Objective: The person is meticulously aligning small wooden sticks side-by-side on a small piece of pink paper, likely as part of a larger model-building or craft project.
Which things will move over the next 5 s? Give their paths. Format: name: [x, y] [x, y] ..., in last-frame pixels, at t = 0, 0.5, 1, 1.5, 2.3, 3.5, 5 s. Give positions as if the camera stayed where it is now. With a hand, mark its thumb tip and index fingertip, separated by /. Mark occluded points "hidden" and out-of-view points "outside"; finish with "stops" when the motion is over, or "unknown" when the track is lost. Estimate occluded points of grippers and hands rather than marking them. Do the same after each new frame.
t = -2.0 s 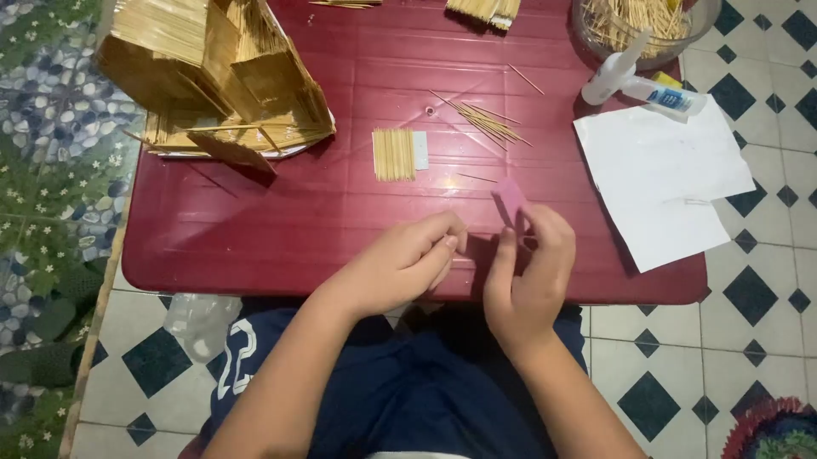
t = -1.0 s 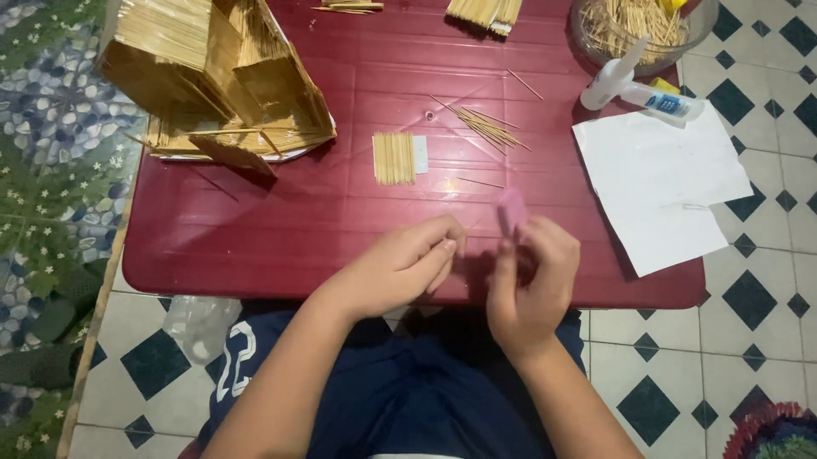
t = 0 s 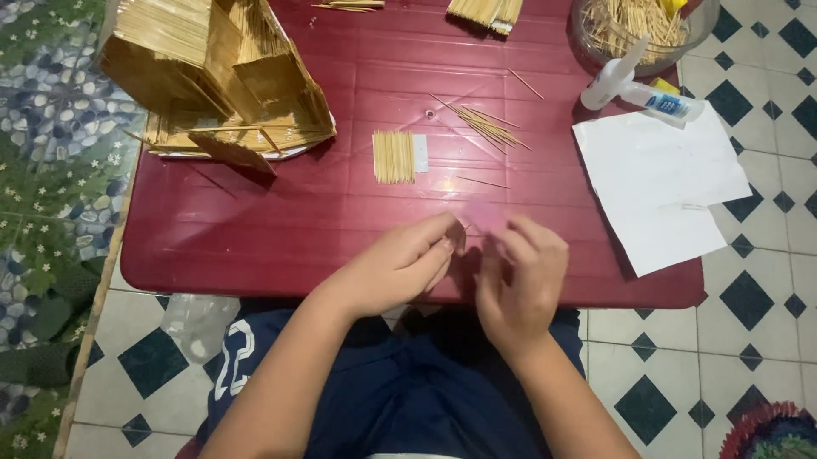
pink sanding block: [485, 218] [507, 207] [473, 219] [506, 209] [470, 217] [503, 209] [480, 206]
right hand: [490, 240]/[493, 227] [504, 232]/[516, 218] [480, 240]/[480, 225] [504, 231]/[525, 208] [473, 236]/[483, 222] [502, 231]/[515, 215] [482, 230]/[494, 214]

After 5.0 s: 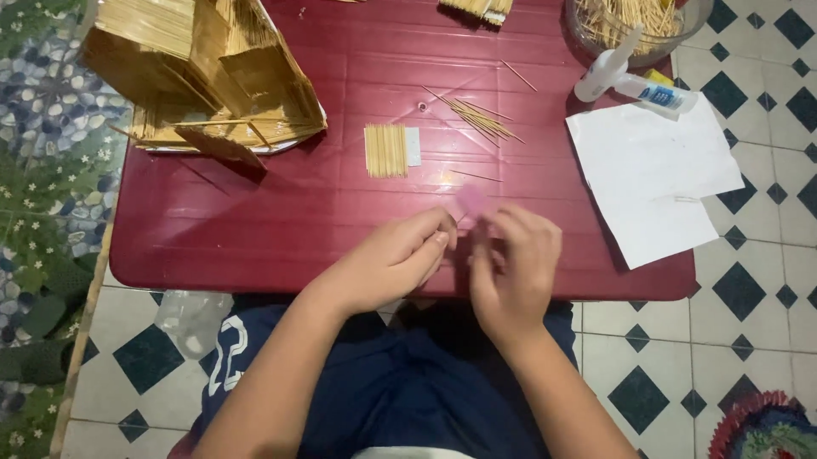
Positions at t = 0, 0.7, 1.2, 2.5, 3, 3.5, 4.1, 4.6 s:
pink sanding block: [474, 203] [486, 200] [464, 212] [484, 216] [475, 214] [475, 216] [493, 205] [449, 225]
left hand: [435, 231]/[447, 251] [435, 233]/[447, 253] [436, 236]/[433, 260] [437, 233]/[453, 254] [442, 234]/[446, 263] [438, 236]/[447, 259] [437, 235]/[456, 253] [404, 187]/[420, 195]
right hand: [476, 227]/[487, 211] [487, 226]/[494, 212] [472, 239]/[475, 224] [486, 238]/[498, 223] [476, 234]/[487, 215] [475, 239]/[486, 220] [492, 230]/[503, 209] [454, 240]/[459, 238]

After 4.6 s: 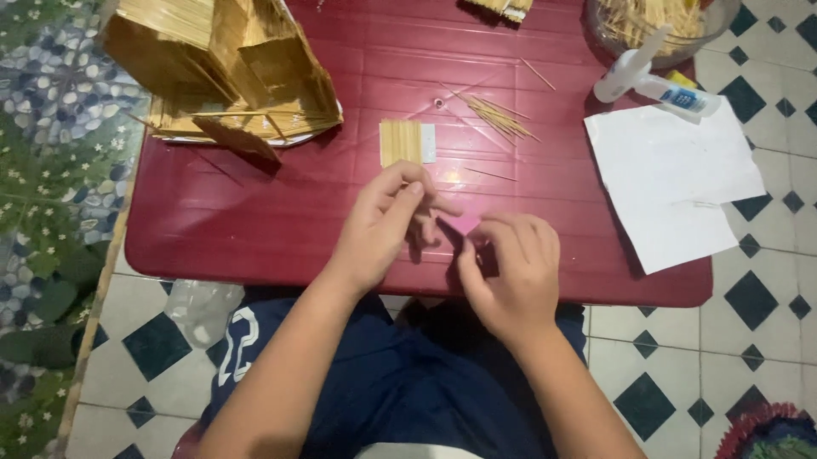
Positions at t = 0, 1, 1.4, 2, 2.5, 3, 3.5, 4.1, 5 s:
pink sanding block: [461, 222] [435, 249] stops
thin wooden toothpick: [463, 208] [433, 185] [431, 181] [422, 140] [417, 146] stops
left hand: [418, 182]/[434, 191] [427, 199]/[448, 192] [427, 193]/[449, 189] [395, 180]/[399, 165] [396, 195]/[401, 145] [397, 196]/[401, 145] [397, 195]/[402, 143] [399, 194]/[412, 150] [400, 193]/[414, 151]
right hand: [466, 237]/[472, 236] [429, 231]/[435, 152] [427, 231]/[434, 148] [431, 181]/[426, 115] [424, 186]/[415, 122] [425, 188]/[418, 123] [420, 188]/[416, 122] stops

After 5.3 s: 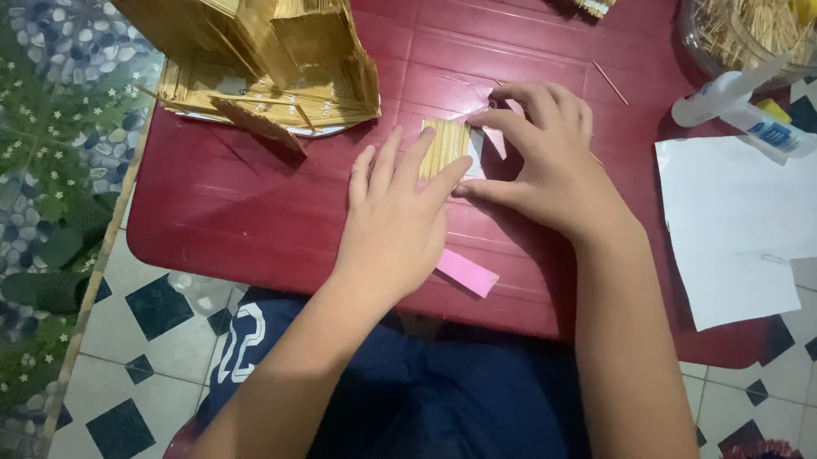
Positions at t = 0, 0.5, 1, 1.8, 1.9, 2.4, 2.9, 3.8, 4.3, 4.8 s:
thin wooden toothpick: hidden hidden hidden hidden hidden hidden hidden [585, 79] [579, 86] [496, 188]
left hand: [437, 204]/[461, 159] [435, 205]/[462, 159] [435, 204]/[459, 159] [435, 205]/[462, 155] [435, 206]/[461, 156] [437, 206]/[459, 152] [435, 205]/[432, 141] [436, 199]/[420, 141] [434, 201]/[428, 135] [470, 211]/[481, 151]
right hand: [458, 203]/[467, 126] [457, 201]/[468, 126] [455, 199]/[469, 128] [452, 202]/[475, 154] [455, 198]/[475, 155] [455, 200]/[473, 156] [542, 113]/[549, 102] [572, 90]/[583, 88] [583, 94]/[576, 73] [507, 186]/[530, 157]

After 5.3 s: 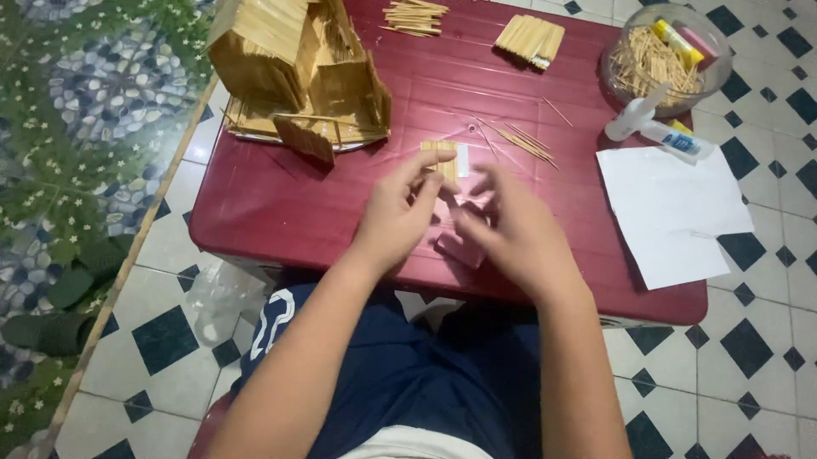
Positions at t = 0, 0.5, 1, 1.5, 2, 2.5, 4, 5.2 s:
pink sanding block: [460, 249] [516, 212] [498, 207] [483, 215] [519, 204] [475, 221] [480, 221] [495, 212]
thin wooden toothpick: [447, 191] [476, 224] [482, 236] [485, 238] [488, 240] hidden hidden [485, 232]
left hand: [436, 177]/[454, 154] [456, 209]/[471, 216] [464, 229]/[475, 236] [466, 235]/[475, 245] [465, 233]/[474, 248] [462, 231]/[479, 238] [465, 234]/[483, 240] [460, 235]/[475, 246]
right hand: [455, 222]/[471, 169] [512, 223]/[527, 197] [505, 222]/[516, 199] [490, 235]/[501, 211] [519, 220]/[534, 199] [482, 242]/[496, 213] [487, 240]/[501, 213] [493, 238]/[511, 211]

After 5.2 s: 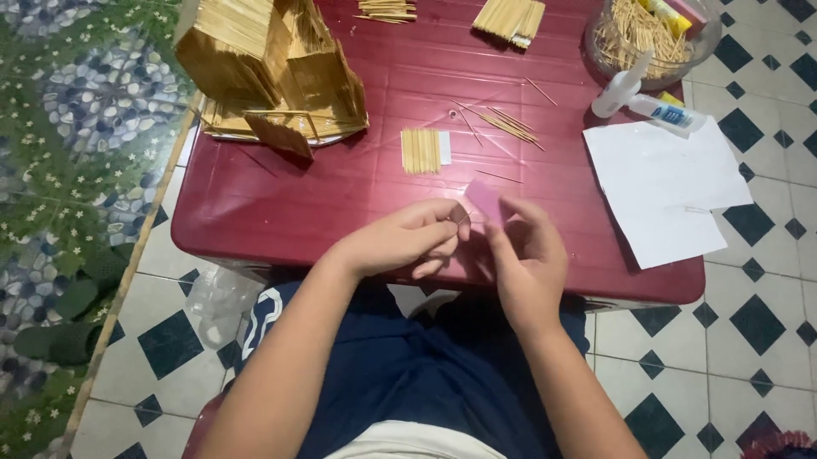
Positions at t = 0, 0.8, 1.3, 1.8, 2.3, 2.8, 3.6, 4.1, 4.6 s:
pink sanding block: [486, 203] [503, 199] [506, 193] [467, 205] [483, 196] [476, 195] [497, 194] [470, 200] [489, 194]
thin wooden toothpick: [474, 223] [470, 220] [474, 217] [472, 214] stops
left hand: [448, 228]/[464, 238] [449, 209]/[472, 210] [446, 214]/[465, 216] [445, 222]/[464, 224] [447, 222]/[464, 231] [447, 220]/[461, 232] [447, 219]/[462, 231] [448, 219]/[459, 225] [448, 218]/[461, 232]
right hand: [484, 230]/[502, 200] [519, 214]/[518, 195] [519, 213]/[520, 197] [477, 227]/[492, 195] [491, 224]/[508, 190] [485, 223]/[498, 194] [503, 219]/[524, 188] [474, 225]/[487, 202] [492, 220]/[505, 186]

